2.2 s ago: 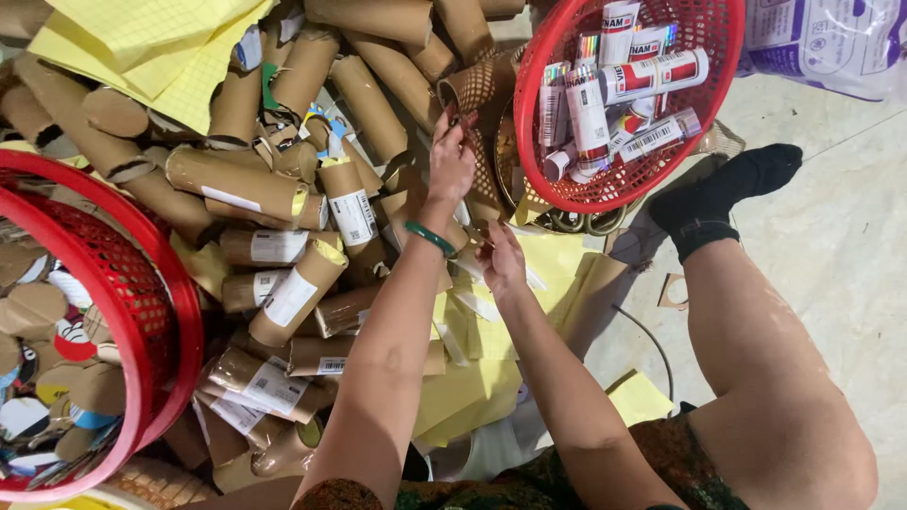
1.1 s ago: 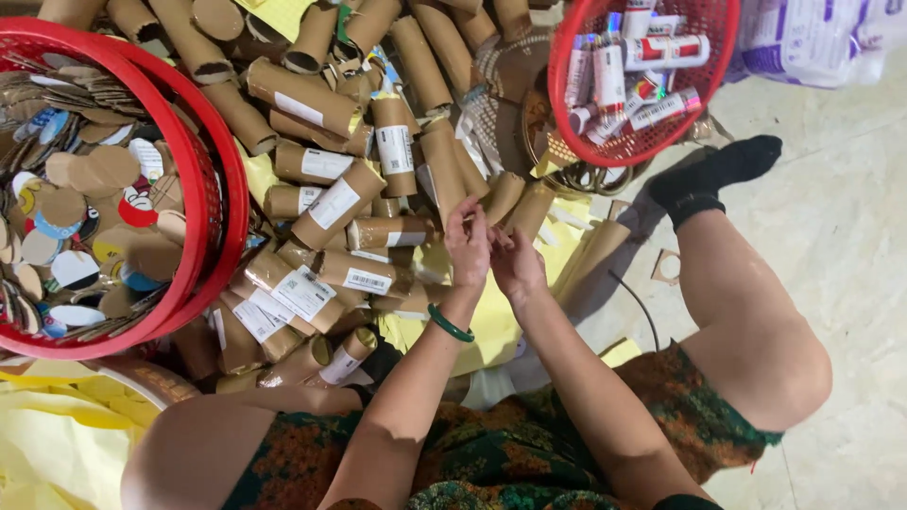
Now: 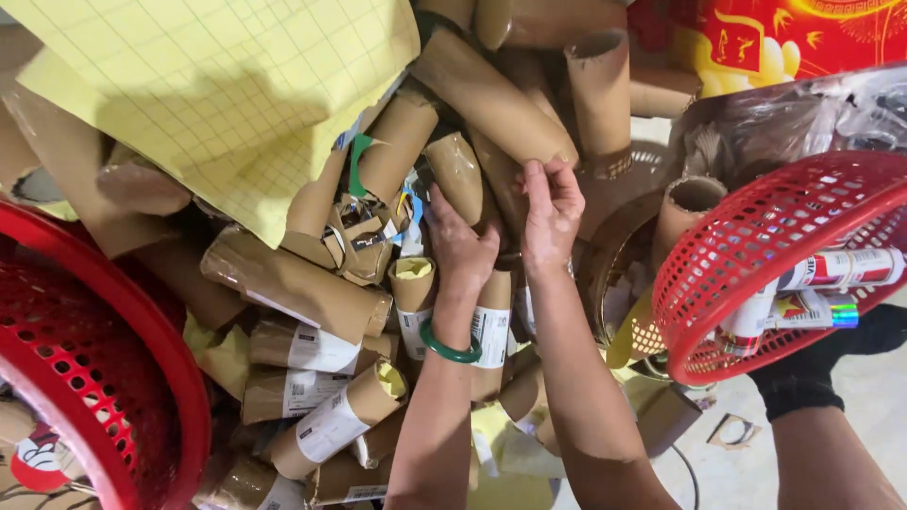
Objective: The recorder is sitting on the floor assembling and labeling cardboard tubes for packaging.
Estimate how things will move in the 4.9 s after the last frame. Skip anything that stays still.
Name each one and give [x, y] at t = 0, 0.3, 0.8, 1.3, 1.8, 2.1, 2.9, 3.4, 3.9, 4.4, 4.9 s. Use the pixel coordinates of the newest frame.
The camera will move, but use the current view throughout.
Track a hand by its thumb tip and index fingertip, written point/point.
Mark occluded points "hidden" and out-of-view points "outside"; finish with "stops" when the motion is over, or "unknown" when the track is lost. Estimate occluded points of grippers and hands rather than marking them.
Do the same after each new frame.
red plastic basket of packaged products: [794, 262] [794, 262] [794, 262] [794, 262] [834, 261] [714, 262] [753, 261] [811, 322] [811, 322] [762, 275] [705, 270]
tape-covered cardboard tube: [455, 176] [500, 204] [602, 332] [570, 353] [559, 350] [544, 356] [522, 343] [552, 346] [533, 407] stops
long brown cardboard tube: [496, 102] [584, 205] outside outside stops
clear holographic product case: [808, 315] [808, 315] [808, 315] [808, 315] [808, 315] [808, 315] [808, 315] [808, 315] [738, 334] [704, 316] [679, 343]
white barcode shipping label: hidden hidden hidden hidden hidden hidden [803, 369] [803, 369] [736, 333] [700, 316] [674, 344]
left hand: [495, 223]/[430, 183] [517, 245]/[459, 188] [564, 328]/[520, 264] [541, 337]/[492, 291] [524, 339]/[481, 294] [530, 354]/[482, 307] [525, 352]/[470, 314] [542, 357]/[496, 313] [655, 327]/[628, 286] [621, 327]/[641, 301] [583, 369]/[595, 343]
right hand: [532, 166]/[530, 169] [567, 243]/[565, 241] [568, 312]/[564, 315] [599, 312]/[589, 318] [763, 313]/[745, 300] [655, 351]/[654, 336] [646, 320]/[632, 306] [808, 374]/[792, 376] [722, 345]/[727, 335] [711, 339]/[718, 321] [693, 358]/[702, 342]

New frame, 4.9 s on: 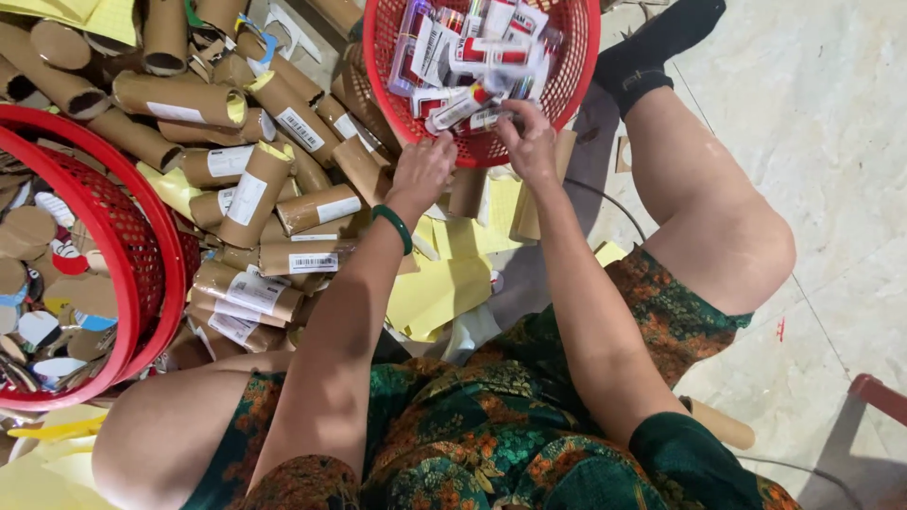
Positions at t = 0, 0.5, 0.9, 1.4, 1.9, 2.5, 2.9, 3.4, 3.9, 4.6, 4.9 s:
red plastic basket of packaged products: [482, 60] [457, 60] stops
clear holographic product case: [492, 118] [435, 196] [405, 196] [428, 203] [387, 207] [345, 244] [305, 270] [318, 263] [356, 252] [338, 243] [345, 244]
white barcode shipping label: [486, 119] [488, 140] [456, 149] [451, 179] [439, 162] [420, 192] [410, 202] [414, 203] [429, 186] [445, 171] [455, 181]
left hand: [449, 175]/[447, 153] [484, 160]/[454, 112] [474, 172]/[454, 139] [468, 208]/[444, 167] [445, 187]/[411, 144] [430, 184]/[418, 170] [424, 200]/[415, 171] [428, 206]/[417, 176] [424, 231]/[400, 191] [442, 188]/[419, 170] [426, 192]/[411, 180]
right hand: [500, 120]/[502, 106] [517, 111]/[514, 103] [468, 170]/[470, 156] [499, 103]/[506, 101] [440, 169]/[445, 141] [434, 192]/[435, 185] [436, 191]/[433, 189] [438, 195]/[438, 194] [467, 178]/[468, 174] [449, 189]/[453, 191] [469, 186]/[476, 182]

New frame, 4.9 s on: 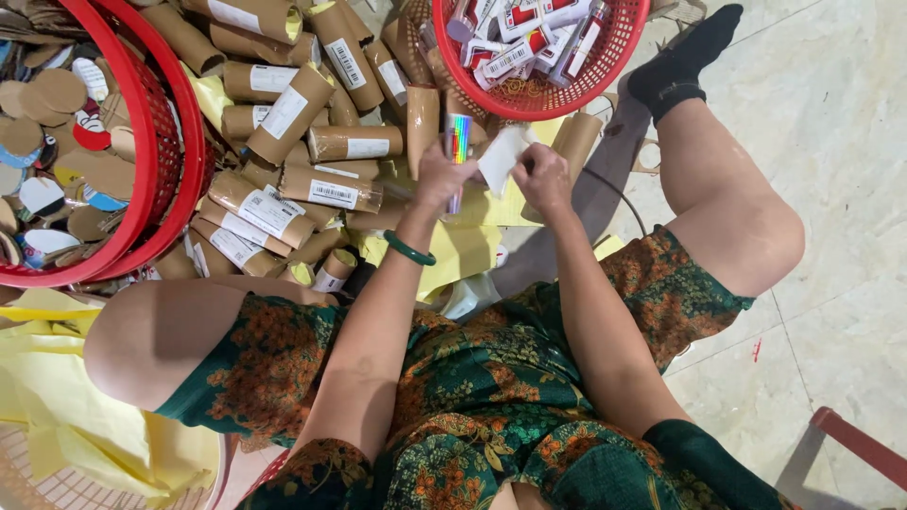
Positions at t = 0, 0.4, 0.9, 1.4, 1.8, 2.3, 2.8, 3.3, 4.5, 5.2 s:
tape-covered cardboard tube: [422, 127] [422, 127] [422, 127] [434, 135] [458, 159] [468, 160] [473, 152] [493, 156] [422, 97] [422, 97]
clear holographic product case: [456, 159] [390, 152] [417, 160] [411, 130] [427, 161] [433, 158] [431, 155] [444, 164] [388, 128] [440, 169]
white barcode shipping label: [502, 156] [440, 157] [460, 160] [481, 168] [482, 164] [484, 164] [476, 159] [495, 163] [423, 108] [423, 108]
left hand: [473, 160]/[460, 144] [415, 158]/[406, 143] [443, 157]/[424, 149] [438, 145]/[397, 129] [447, 157]/[446, 149] [454, 159]/[457, 143] [453, 157]/[455, 140] [463, 160]/[466, 146] [418, 122]/[374, 117] [451, 161]/[446, 159]
right hand: [515, 164]/[522, 161] [532, 204]/[546, 195] [482, 164]/[482, 156] [500, 162]/[504, 157] [494, 150]/[502, 139] [490, 152]/[499, 135] [473, 160]/[495, 133] [478, 147]/[503, 122] [462, 172]/[476, 137] [478, 223]/[478, 195]

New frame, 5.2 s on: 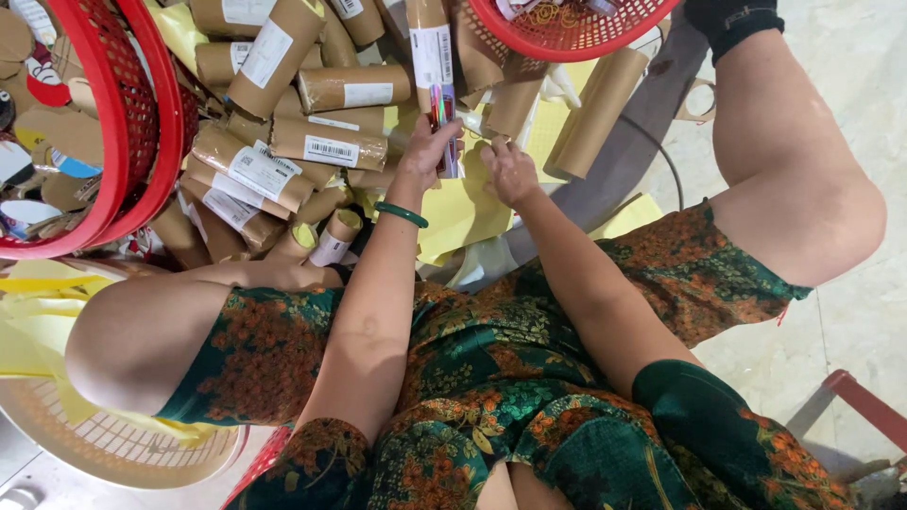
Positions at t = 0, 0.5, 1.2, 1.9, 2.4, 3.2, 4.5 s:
clear holographic product case: [445, 127] [445, 93] [508, 54] [535, 45] [537, 57] hidden hidden
yellow grid paper sheet: [468, 198] [470, 166] [493, 68] [475, 33] [493, 55] [531, 58] [532, 114]
left hand: [457, 119]/[452, 116] [448, 94]/[452, 83] [496, 94]/[496, 38] [506, 73]/[504, 71] [504, 73]/[489, 56] [494, 70]/[487, 40] [527, 136]/[519, 92]
right hand: [485, 186]/[486, 156] [506, 155]/[500, 149] [505, 87]/[515, 70] [534, 86]/[509, 72] [521, 93]/[513, 64] [529, 79]/[544, 41] [545, 102]/[534, 91]

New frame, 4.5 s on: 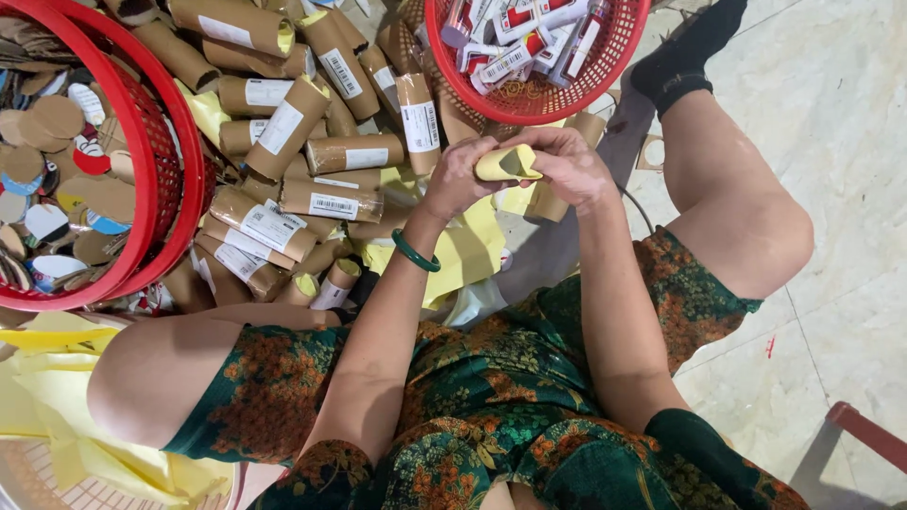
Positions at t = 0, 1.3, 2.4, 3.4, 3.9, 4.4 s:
tape-covered cardboard tube: [418, 123] [425, 124] [454, 176] [454, 180] [464, 180] [438, 167]
yellow grid paper sheet: [507, 164] [510, 152] [471, 166] [458, 171] [466, 173] [441, 163]
left hand: [510, 184]/[499, 147] [446, 147]/[415, 133] [445, 153]/[464, 155] [462, 177]/[454, 157] [458, 181]/[460, 172] [429, 168]/[443, 148]
right hand: [521, 154]/[511, 146] [497, 163]/[508, 137] [462, 196]/[470, 137] [465, 199]/[458, 186] [470, 182]/[472, 169] [479, 156]/[478, 159]

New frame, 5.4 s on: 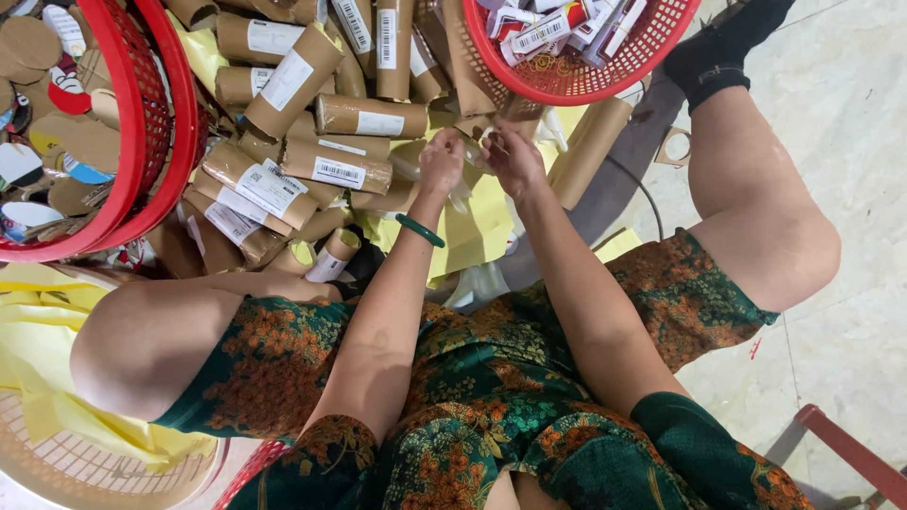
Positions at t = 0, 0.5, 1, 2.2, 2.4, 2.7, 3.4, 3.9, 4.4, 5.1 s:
long brown cardboard tube: [472, 71] [465, 96] [480, 122] hidden hidden hidden hidden hidden hidden hidden
red and white product case: [547, 31] [547, 31] [547, 31] [512, 112] [520, 128] [528, 123] [521, 102] [516, 110] [497, 107] [476, 176]
white paper label: [540, 34] [540, 34] [540, 34] [506, 124] [520, 137] [526, 130] [525, 96] [544, 107] [567, 69] hidden
left hand: [460, 140]/[453, 133] [447, 126]/[425, 94] [486, 167]/[451, 116] [514, 105]/[515, 88] [528, 121]/[536, 119] [522, 106]/[541, 114] [532, 116]/[522, 94] [524, 149]/[512, 97] [486, 104]/[499, 108] [485, 174]/[488, 172]
right hand: [503, 129]/[498, 126] [519, 132]/[507, 128] [552, 85]/[555, 66] [523, 122]/[535, 111] [553, 100]/[561, 90] [596, 69]/[611, 71] [558, 77]/[564, 55] [557, 85]/[556, 82] [571, 92]/[580, 85] [510, 232]/[497, 201]

